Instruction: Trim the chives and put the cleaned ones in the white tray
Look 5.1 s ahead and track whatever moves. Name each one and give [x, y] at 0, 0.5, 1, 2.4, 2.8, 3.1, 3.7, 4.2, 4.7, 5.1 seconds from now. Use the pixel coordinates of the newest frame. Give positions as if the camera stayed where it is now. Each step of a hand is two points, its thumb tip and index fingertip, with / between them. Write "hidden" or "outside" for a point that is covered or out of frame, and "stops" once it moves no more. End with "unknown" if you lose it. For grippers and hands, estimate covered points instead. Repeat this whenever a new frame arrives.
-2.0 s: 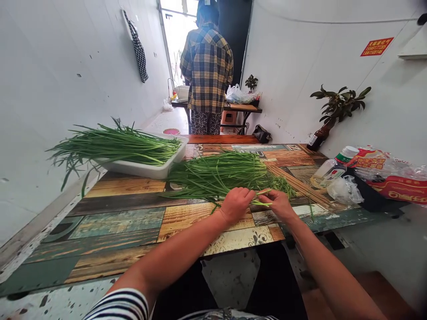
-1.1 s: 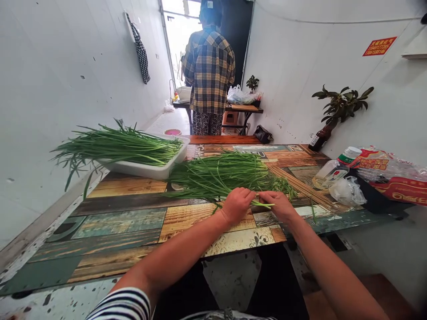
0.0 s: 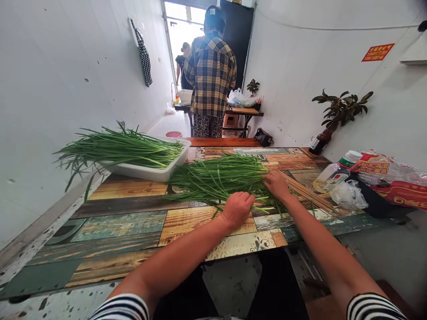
left hand: [249, 201]/[250, 204] [253, 200]/[255, 196] [256, 204]/[252, 207] [254, 203]/[256, 201] [252, 200]/[252, 201] [251, 200]/[251, 200] [251, 204]/[252, 203] [249, 205]/[251, 204] [252, 204]/[250, 206] [251, 200]/[250, 202]
right hand: [265, 181]/[263, 180] [262, 193]/[259, 192] [281, 196]/[278, 198] [269, 206]/[264, 203] [266, 195]/[265, 196] [268, 197]/[269, 193] [260, 204]/[260, 203] [275, 191]/[271, 196] [258, 199]/[257, 207] [270, 177]/[269, 181]

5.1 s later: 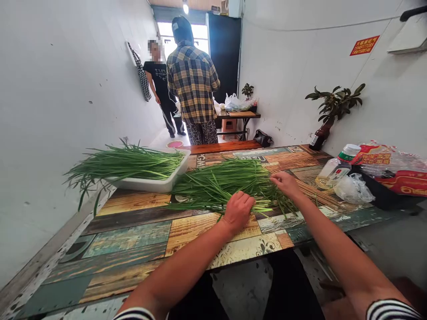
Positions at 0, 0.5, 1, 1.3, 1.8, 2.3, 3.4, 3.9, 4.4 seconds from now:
left hand: [252, 202]/[253, 205] [252, 202]/[254, 201] [257, 209]/[259, 209] [256, 207]/[257, 206] [251, 202]/[257, 194] [253, 206]/[259, 199] [251, 205]/[256, 201] [253, 206]/[256, 203] [255, 205]/[254, 207]
right hand: [271, 178]/[270, 182] [272, 188]/[270, 189] [277, 207]/[277, 211] [272, 182]/[270, 183] [270, 186]/[267, 185] [272, 195]/[271, 194] [279, 185]/[278, 189] [263, 201]/[272, 210] [271, 180]/[269, 180]

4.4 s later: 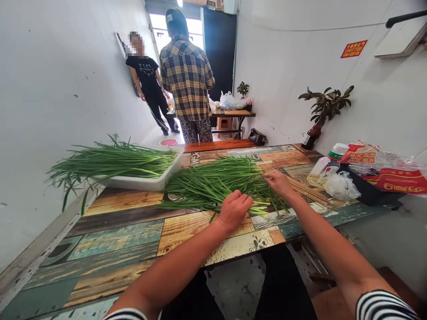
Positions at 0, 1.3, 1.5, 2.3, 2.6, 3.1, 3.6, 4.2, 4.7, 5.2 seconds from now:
right hand: [265, 178]/[262, 178] [269, 189]/[265, 189] [279, 184]/[278, 183] [260, 190]/[257, 193] [263, 182]/[264, 192] [264, 179]/[266, 181] [261, 195]/[262, 200] [258, 197]/[255, 198] [272, 192]/[263, 184] [254, 201]/[250, 204]

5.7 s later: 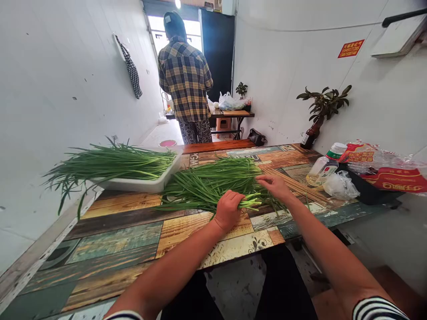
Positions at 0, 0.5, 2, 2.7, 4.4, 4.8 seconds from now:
small bunch of green chives: [212, 205] [213, 206] [213, 206] [213, 205] [224, 196] [221, 201]
right hand: [258, 183]/[254, 184] [255, 192]/[252, 195] [256, 199]/[253, 201] [252, 199]/[255, 206] [255, 206]/[254, 207] [258, 207]/[259, 209]

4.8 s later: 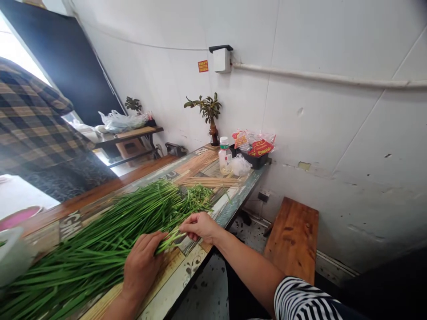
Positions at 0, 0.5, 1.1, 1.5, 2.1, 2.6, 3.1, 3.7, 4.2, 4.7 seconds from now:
small bunch of green chives: [123, 260] [118, 272] [110, 277] [113, 275] [109, 278] [113, 276] [113, 276] [103, 280] [114, 271] [116, 272]
left hand: [158, 248]/[167, 236] [166, 241]/[171, 234] [162, 240]/[167, 235] [160, 241]/[170, 234] [164, 239]/[168, 236] [166, 238]/[168, 240] [167, 238]/[168, 241] [154, 239]/[162, 228] [162, 236]/[168, 227] [160, 236]/[165, 222]
right hand: [177, 229]/[182, 229] [182, 228]/[190, 227] [183, 218]/[181, 223] [181, 226]/[186, 228] [182, 219]/[190, 220] [180, 225]/[186, 228] [181, 227]/[184, 231] [183, 202]/[188, 205] [176, 196]/[172, 193] [173, 212]/[173, 213]

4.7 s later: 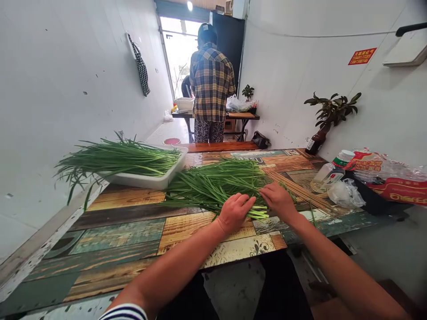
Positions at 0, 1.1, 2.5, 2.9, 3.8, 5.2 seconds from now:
left hand: [249, 206]/[254, 198] [250, 206]/[253, 200] [250, 204]/[248, 205] [251, 205]/[248, 206] [251, 207]/[254, 202] [252, 206]/[252, 204]
right hand: [261, 194]/[258, 195] [257, 198]/[257, 202] [272, 186]/[277, 192] [265, 176]/[264, 177] [274, 211]/[277, 215] [278, 189]/[277, 194]

